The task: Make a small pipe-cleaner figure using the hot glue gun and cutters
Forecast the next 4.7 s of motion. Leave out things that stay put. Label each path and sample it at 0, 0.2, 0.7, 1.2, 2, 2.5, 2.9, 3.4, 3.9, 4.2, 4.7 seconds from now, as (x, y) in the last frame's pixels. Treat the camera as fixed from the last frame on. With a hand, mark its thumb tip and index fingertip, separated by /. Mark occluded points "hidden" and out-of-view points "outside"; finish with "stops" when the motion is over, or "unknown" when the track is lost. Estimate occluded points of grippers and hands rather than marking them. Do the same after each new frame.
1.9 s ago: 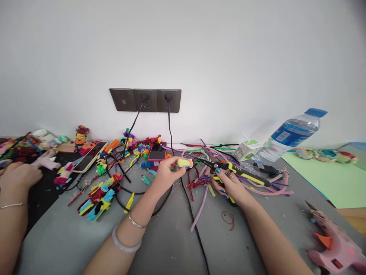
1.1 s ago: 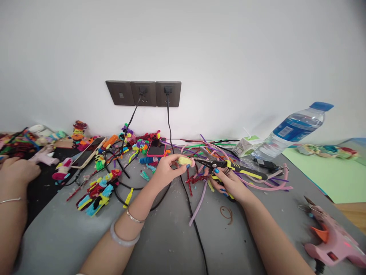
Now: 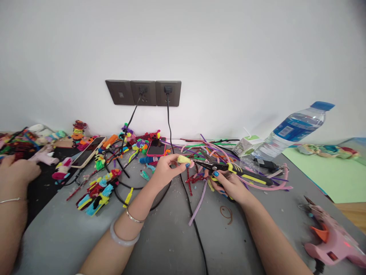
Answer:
right hand: (212, 171)/(206, 180) (212, 171)/(211, 185) (212, 172)/(219, 189) (211, 172)/(220, 189) (211, 171)/(219, 189) stops

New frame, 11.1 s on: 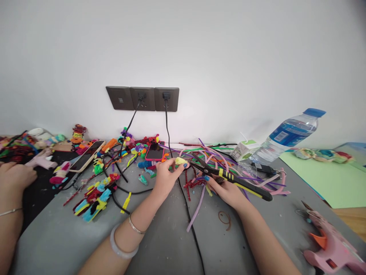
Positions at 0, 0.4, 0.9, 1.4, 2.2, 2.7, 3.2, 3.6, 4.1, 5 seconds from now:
black and yellow cutters: (221, 176) (221, 176) (221, 176) (221, 176) (224, 177) (226, 178) (224, 185) (223, 191) (215, 197) (217, 193)
left hand: (186, 164)/(185, 165) (183, 165)/(183, 164) (182, 165)/(181, 164) (183, 165)/(183, 164) (186, 163)/(189, 166) (187, 163)/(188, 169) (188, 163)/(188, 172) (187, 163)/(186, 170) (186, 162)/(183, 170) (183, 162)/(180, 167)
right hand: (205, 176)/(207, 188) (205, 177)/(211, 190) (205, 177)/(208, 188) (206, 177)/(210, 190) (207, 177)/(212, 191) (208, 178)/(214, 192) unknown

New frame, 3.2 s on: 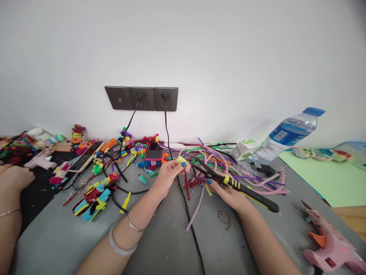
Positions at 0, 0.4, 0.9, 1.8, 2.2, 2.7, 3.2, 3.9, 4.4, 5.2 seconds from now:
small yellow pipe-cleaner figure: (182, 163) (182, 162) (181, 162) (179, 160) (182, 162) (184, 165) (189, 170) (196, 174) (196, 175) (195, 171)
black and yellow cutters: (223, 184) (222, 190) (215, 197) (216, 193) (237, 174) (234, 171) (226, 172) stops
left hand: (187, 163)/(187, 172) (186, 162)/(185, 170) (185, 162)/(183, 170) (183, 161)/(180, 167) (187, 165)/(187, 163) (190, 165)/(191, 171) (191, 172)/(189, 180) (196, 177)/(198, 179) (195, 180)/(199, 178) (195, 174)/(198, 177)

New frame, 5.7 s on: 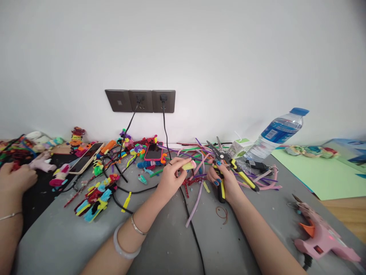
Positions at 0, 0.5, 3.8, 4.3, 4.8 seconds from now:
small yellow pipe-cleaner figure: (189, 165) (188, 163) (191, 180) (194, 178) (194, 176)
black and yellow cutters: (226, 168) (227, 168) (229, 194) stops
pink hot glue gun: (321, 233) (321, 233) (343, 223) (250, 212) (231, 207)
left hand: (183, 171)/(192, 159) (185, 169)/(190, 159) (190, 182)/(193, 181) (191, 179)/(194, 176) (192, 177)/(195, 174)
right hand: (215, 161)/(209, 164) (214, 161)/(218, 170) (327, 237)/(324, 236) (251, 219)/(246, 238) (228, 217)/(224, 231)

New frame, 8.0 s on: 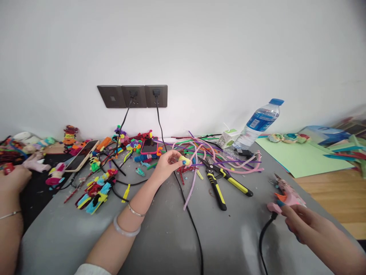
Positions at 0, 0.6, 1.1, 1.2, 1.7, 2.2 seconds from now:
black and yellow cutters: (219, 176) (221, 175) (230, 175) (232, 174) (223, 172) (217, 175)
right hand: (275, 205)/(289, 221) (217, 188)/(226, 193) (230, 183)/(228, 189) (231, 183)/(230, 185) (217, 177)/(210, 173) (210, 181)/(204, 175)

